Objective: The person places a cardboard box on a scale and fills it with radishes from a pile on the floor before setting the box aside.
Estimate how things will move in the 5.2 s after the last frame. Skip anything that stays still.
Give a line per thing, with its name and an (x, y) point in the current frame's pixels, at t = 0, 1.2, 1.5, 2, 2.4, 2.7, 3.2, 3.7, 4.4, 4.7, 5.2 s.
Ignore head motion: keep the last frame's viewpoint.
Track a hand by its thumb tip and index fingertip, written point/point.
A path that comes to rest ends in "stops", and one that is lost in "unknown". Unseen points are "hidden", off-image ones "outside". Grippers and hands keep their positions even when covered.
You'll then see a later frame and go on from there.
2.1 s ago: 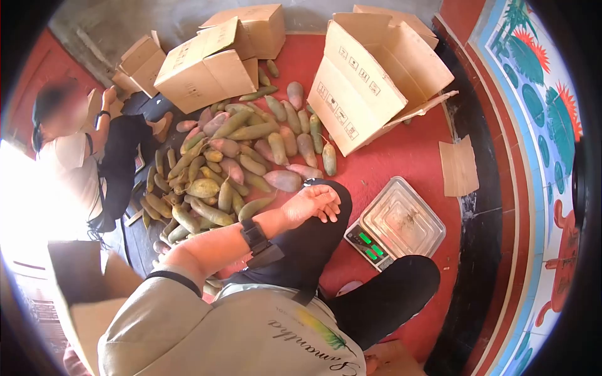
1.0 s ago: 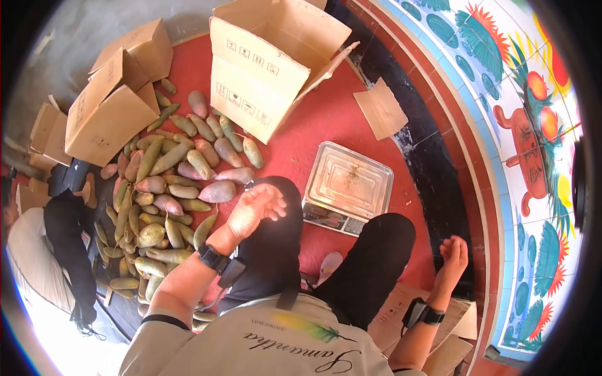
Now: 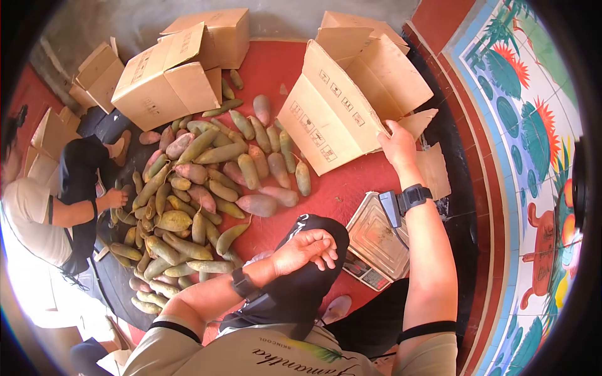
large open cardboard box: (353, 99) (324, 142) (346, 124) (427, 167) (429, 209) (429, 213) (434, 226) (435, 228) (440, 222) (438, 227) (435, 233)
left hand: (328, 240)/(334, 249) (283, 194)/(290, 198) (295, 171)/(316, 178) (368, 188)/(385, 200) (378, 219)/(388, 229) (382, 224)/(390, 234) (382, 232)/(361, 209) (383, 240)/(370, 215) (384, 256)/(372, 230) (382, 263)/(373, 238) (356, 263)/(357, 238)
right hand: (382, 132)/(389, 121) (386, 169)/(382, 156) (423, 197)/(423, 180) (480, 268)/(484, 258) (461, 287)/(467, 278) (458, 296)/(462, 287) (474, 299)/(476, 291) (477, 300)/(480, 292) (484, 300)/(485, 297) (481, 307)/(482, 303) (466, 324)/(479, 315)

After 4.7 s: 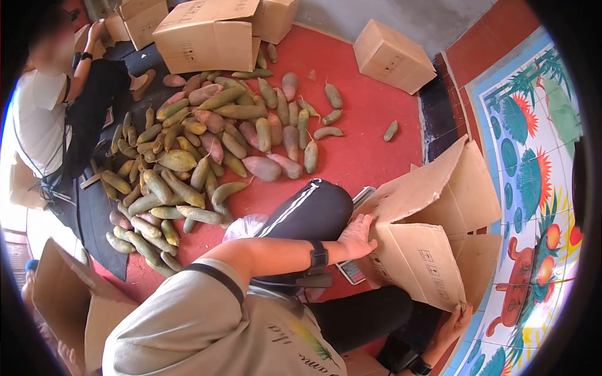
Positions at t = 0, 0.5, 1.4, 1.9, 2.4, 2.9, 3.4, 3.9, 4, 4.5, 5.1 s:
plump pink-green radish: hidden hidden hidden hidden hidden (180, 180) (180, 180) (178, 181) (178, 181) (178, 183) (222, 171)
left hand: (375, 241)/(371, 217) (359, 225)/(365, 200) (236, 211)/(235, 208) (237, 209)/(233, 206) (242, 215)/(237, 201) (233, 205)/(228, 191) (200, 191)/(198, 173) (196, 184)/(192, 165) (196, 181)/(193, 165) (192, 185)/(191, 169) (223, 164)/(211, 149)
right hand: (458, 308)/(459, 304) (446, 314)/(460, 307) (408, 300)/(412, 296) (404, 299)/(407, 295) stops

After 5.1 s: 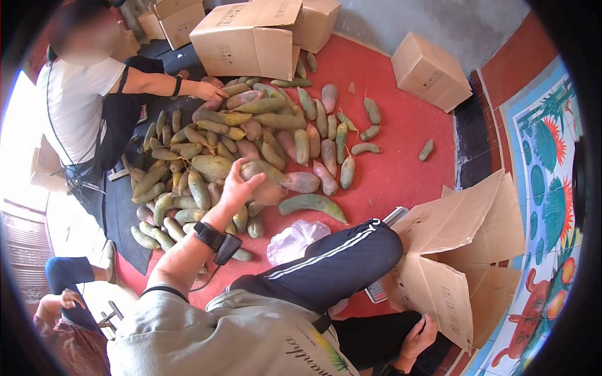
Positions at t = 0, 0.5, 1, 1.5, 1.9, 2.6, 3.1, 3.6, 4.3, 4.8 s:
plump pink-green radish: (262, 184) (372, 263) (472, 306) (491, 284) (483, 253) hidden hidden hidden hidden hidden
plump yellow-green radish: (240, 218) (240, 218) (240, 218) (240, 218) (240, 218) (240, 218) (240, 218) (240, 218) (240, 212) (387, 219)
left hand: (262, 177)/(250, 160) (377, 235)/(376, 222) (432, 285)/(439, 252) (430, 276)/(452, 236) (427, 275)/(453, 244) (428, 278)/(428, 270) (426, 279)/(427, 269) (387, 230)/(391, 218) (259, 209)/(250, 211) (351, 200)/(354, 223)
right hand: (424, 320)/(427, 316) (386, 308)/(418, 288) (462, 331)/(493, 312) (496, 291)/(505, 274) (480, 261)/(482, 246) (435, 279)/(436, 272) (473, 257)/(473, 247) (458, 303)/(457, 292) (463, 302)/(461, 294) (457, 304)/(478, 277)

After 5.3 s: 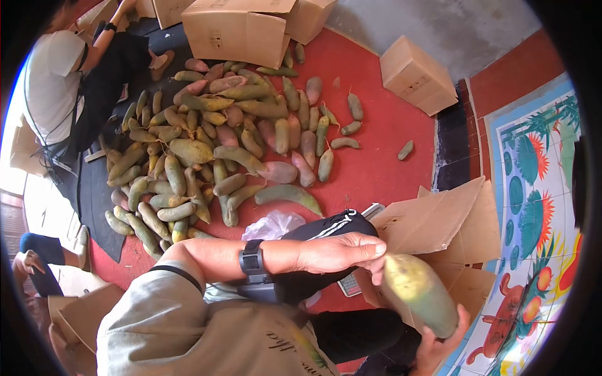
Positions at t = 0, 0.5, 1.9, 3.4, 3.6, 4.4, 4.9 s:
plump yellow-green radish: (420, 293) (454, 313) hidden hidden hidden hidden hidden
pale green radish: (229, 184) (235, 180) (337, 192) hidden hidden hidden hidden
long green radish: (243, 196) (243, 196) (243, 196) (243, 196) (251, 192) (251, 191) (264, 181)
left hand: (383, 244)/(382, 268) (241, 186)/(238, 177) (309, 199)/(314, 202) (255, 203)/(252, 195) (244, 206)/(235, 190) (249, 199)/(245, 204) (252, 188)/(250, 194)
right hand: (431, 327)/(463, 307) (460, 318)/(470, 312) (463, 312)/(455, 317) (453, 317)/(450, 314) (458, 316)/(454, 313) stops

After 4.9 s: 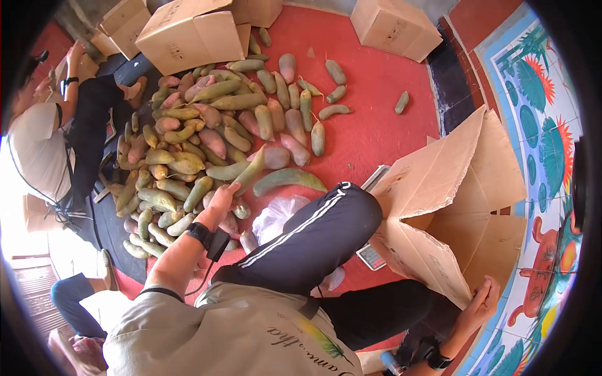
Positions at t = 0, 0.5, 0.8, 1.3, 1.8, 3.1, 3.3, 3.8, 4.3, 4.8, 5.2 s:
long green radish: (249, 173) (383, 257) (394, 297) (512, 274) hidden hidden hidden hidden hidden hidden hidden
mottled pink radish: (249, 243) (249, 243) (249, 243) (249, 243) (249, 243) (247, 244) (239, 214) (315, 265) (356, 303) (489, 285) (473, 279)
left hand: (239, 183)/(240, 188) (324, 258)/(347, 243) (344, 289)/(368, 270) (274, 183)/(277, 178) (245, 235)/(246, 232) (250, 247)/(245, 233) (244, 223)/(233, 207) (290, 250)/(306, 226) (335, 290)/(356, 266) (215, 193)/(210, 182) (196, 207)/(188, 195)
right hand: (489, 283)/(486, 278) (448, 312)/(471, 276) (438, 322)/(438, 295) (524, 331)/(530, 308) (488, 277)/(482, 274) (489, 277)/(484, 272) (488, 278)/(484, 272) (394, 304)/(422, 283) (407, 329)/(408, 306) (509, 309)/(504, 299) (492, 282)/(483, 281)

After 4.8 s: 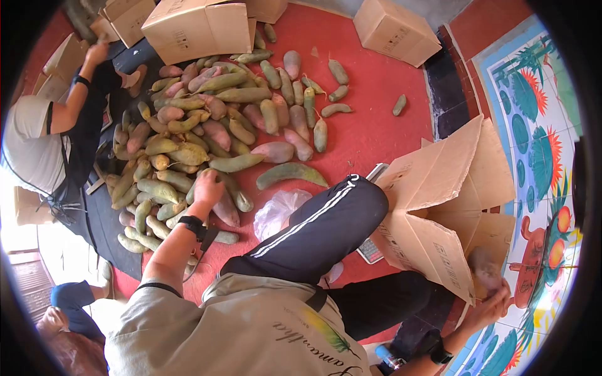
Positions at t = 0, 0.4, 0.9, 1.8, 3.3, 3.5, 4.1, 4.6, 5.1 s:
mottled pink radish: (485, 271) (471, 266) hidden hidden hidden hidden hidden hidden hidden
green radish with yellowish end: (195, 189) (203, 182) (217, 179) (380, 290) (459, 262) hidden hidden hidden hidden
tapered green radish: (235, 164) (235, 164) (235, 164) (235, 164) (235, 164) (235, 164) (252, 169) (261, 175) (385, 228)
left hand: (222, 185)/(217, 174) (198, 199)/(190, 186) (218, 186)/(215, 192) (349, 292)/(366, 272) (222, 192)/(216, 174) (224, 181)/(221, 160) (231, 184)/(225, 170) (241, 185)/(239, 188) (313, 237)/(327, 218)
right hand: (505, 291)/(500, 283) (488, 268)/(479, 268) (489, 266)/(482, 264) (401, 301)/(422, 284) (479, 267)/(473, 272) (484, 268)/(475, 274) (486, 268)/(476, 274) (486, 267)/(478, 275) (427, 283)/(458, 258)

